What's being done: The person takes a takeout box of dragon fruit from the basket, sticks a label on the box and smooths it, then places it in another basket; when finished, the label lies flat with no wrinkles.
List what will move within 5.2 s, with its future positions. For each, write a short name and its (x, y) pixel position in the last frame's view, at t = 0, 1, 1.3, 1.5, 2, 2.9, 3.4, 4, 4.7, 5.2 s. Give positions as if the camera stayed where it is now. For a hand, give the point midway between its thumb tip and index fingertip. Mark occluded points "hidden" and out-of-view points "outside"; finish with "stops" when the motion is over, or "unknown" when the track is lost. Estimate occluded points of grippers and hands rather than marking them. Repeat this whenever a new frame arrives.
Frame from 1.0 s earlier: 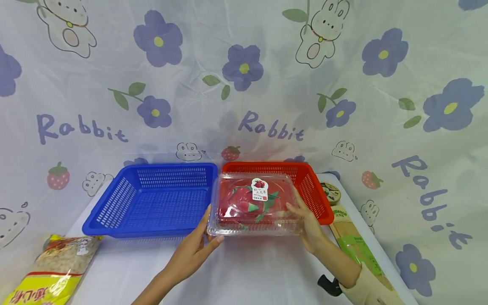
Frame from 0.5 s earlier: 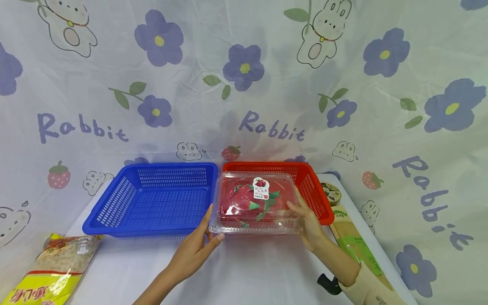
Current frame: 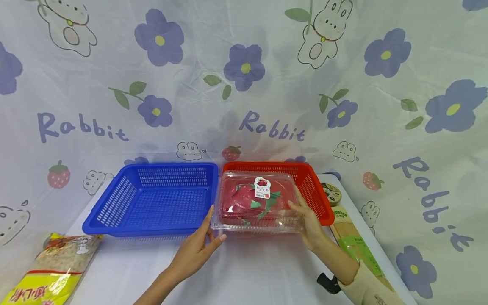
clear plastic box of dragon fruit: (258, 202) (260, 199) (260, 198) (260, 198) (261, 195) (264, 191) (265, 188) (263, 187) stops
left hand: (214, 223) (223, 227) (223, 220) stops
right hand: (289, 195) (292, 193) (292, 192) (293, 192) (293, 188) (292, 182) (290, 180) (289, 179) (291, 177) (288, 173)

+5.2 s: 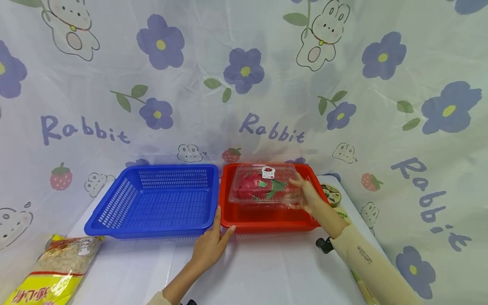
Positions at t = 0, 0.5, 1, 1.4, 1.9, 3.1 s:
clear plastic box of dragon fruit: (265, 185) (264, 184) (260, 187) (262, 190) (262, 191) (262, 195)
right hand: (288, 174) (285, 174) (281, 176) (282, 178) (281, 181) (284, 187)

